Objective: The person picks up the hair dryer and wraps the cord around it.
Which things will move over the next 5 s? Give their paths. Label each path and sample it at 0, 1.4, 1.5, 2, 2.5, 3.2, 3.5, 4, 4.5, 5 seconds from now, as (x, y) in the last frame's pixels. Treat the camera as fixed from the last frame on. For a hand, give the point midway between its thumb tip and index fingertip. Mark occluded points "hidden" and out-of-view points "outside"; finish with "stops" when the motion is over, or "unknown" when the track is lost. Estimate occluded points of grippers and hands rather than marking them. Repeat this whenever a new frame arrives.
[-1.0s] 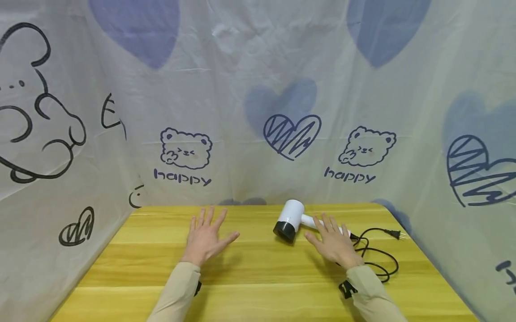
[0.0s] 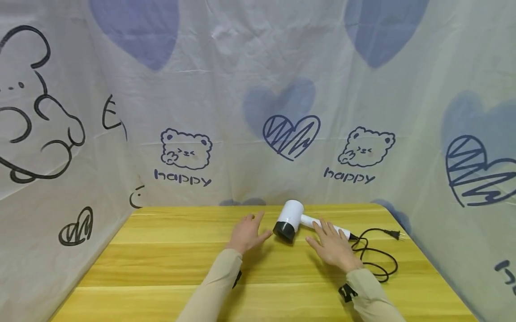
white hair dryer with black cord: (301, 219) (294, 223) (290, 223) (282, 226) (276, 230) (268, 227) (262, 220) (250, 214) (244, 217) (236, 209)
left hand: (266, 219) (287, 229) (284, 230) (274, 222) (261, 219) (253, 219) (247, 218) (238, 216) (230, 213) (222, 204)
right hand: (307, 225) (312, 231) (312, 231) (313, 230) (313, 232) (317, 228) (319, 226) (314, 216) (303, 223) (313, 229)

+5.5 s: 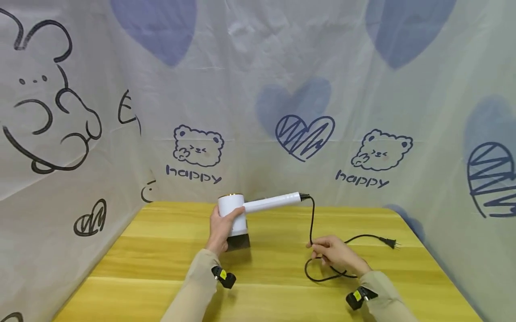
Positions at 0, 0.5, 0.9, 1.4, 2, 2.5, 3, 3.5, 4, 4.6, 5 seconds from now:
white hair dryer with black cord: (249, 207) (255, 217) (255, 217) (247, 212) (249, 215) (253, 223) (256, 224) (251, 214) (244, 209) (249, 213) (253, 217)
left hand: (235, 202) (243, 206) (242, 208) (234, 206) (237, 208) (243, 213) (244, 216) (236, 208) (231, 206) (238, 208) (242, 211)
right hand: (305, 241) (308, 223) (302, 209) (293, 217) (305, 226) (304, 216) (300, 211) (296, 211) (295, 227) (297, 229) (305, 222)

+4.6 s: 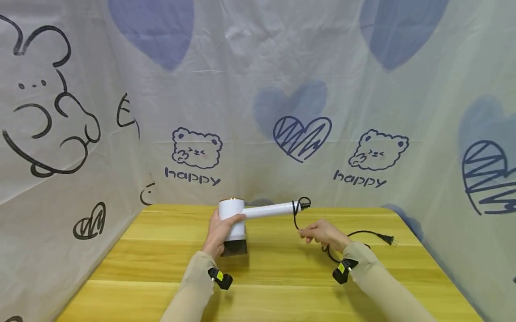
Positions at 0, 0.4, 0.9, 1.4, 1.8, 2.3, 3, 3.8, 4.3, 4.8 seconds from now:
white hair dryer with black cord: (248, 214) (252, 218) (256, 223) (258, 220) (256, 214) (252, 214) (247, 216) (249, 216) stops
right hand: (296, 229) (304, 222) (304, 214) (299, 209) (298, 210) (296, 216) (291, 225) (295, 233) (299, 231) (299, 228)

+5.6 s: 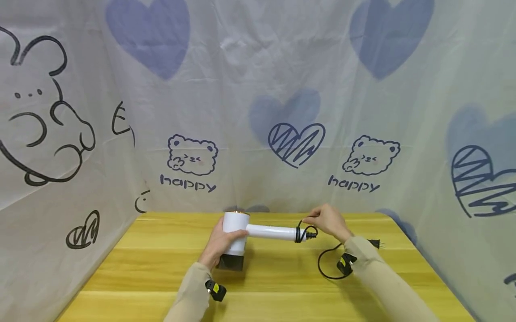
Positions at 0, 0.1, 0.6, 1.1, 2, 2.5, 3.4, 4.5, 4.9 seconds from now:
white hair dryer with black cord: (252, 230) (251, 230) (253, 231) (250, 227) (244, 223) (243, 221) (247, 224) (251, 234) (250, 233)
left hand: (241, 222) (241, 222) (241, 221) (236, 219) (229, 217) (229, 216) (236, 219) (240, 224) (238, 223)
right hand: (300, 219) (299, 216) (297, 216) (293, 221) (290, 232) (289, 236) (297, 232) (291, 222) (288, 223)

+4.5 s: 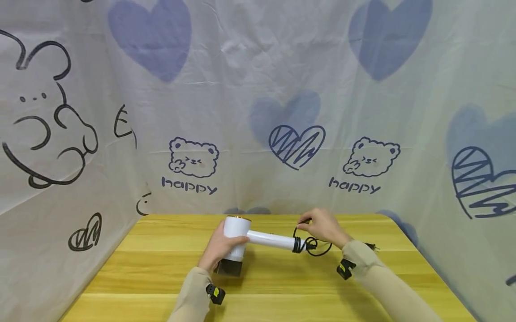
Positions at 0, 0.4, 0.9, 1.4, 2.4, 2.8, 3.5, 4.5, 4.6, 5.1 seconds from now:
white hair dryer with black cord: (252, 236) (251, 235) (252, 234) (247, 228) (244, 226) (245, 225) (245, 226) (250, 236) stops
left hand: (241, 226) (239, 225) (240, 225) (234, 221) (232, 220) (234, 220) (236, 220) (240, 227) stops
right hand: (292, 223) (289, 224) (290, 228) (288, 231) (289, 241) (292, 243) (297, 243) (298, 219) (296, 217) (292, 218)

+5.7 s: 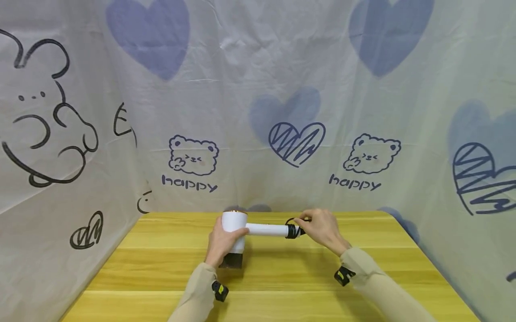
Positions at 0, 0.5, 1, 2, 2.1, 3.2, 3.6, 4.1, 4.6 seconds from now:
right hand: (292, 218) (290, 222) (286, 224) (286, 239) (286, 237) (306, 220) (299, 210) (295, 207) (295, 208)

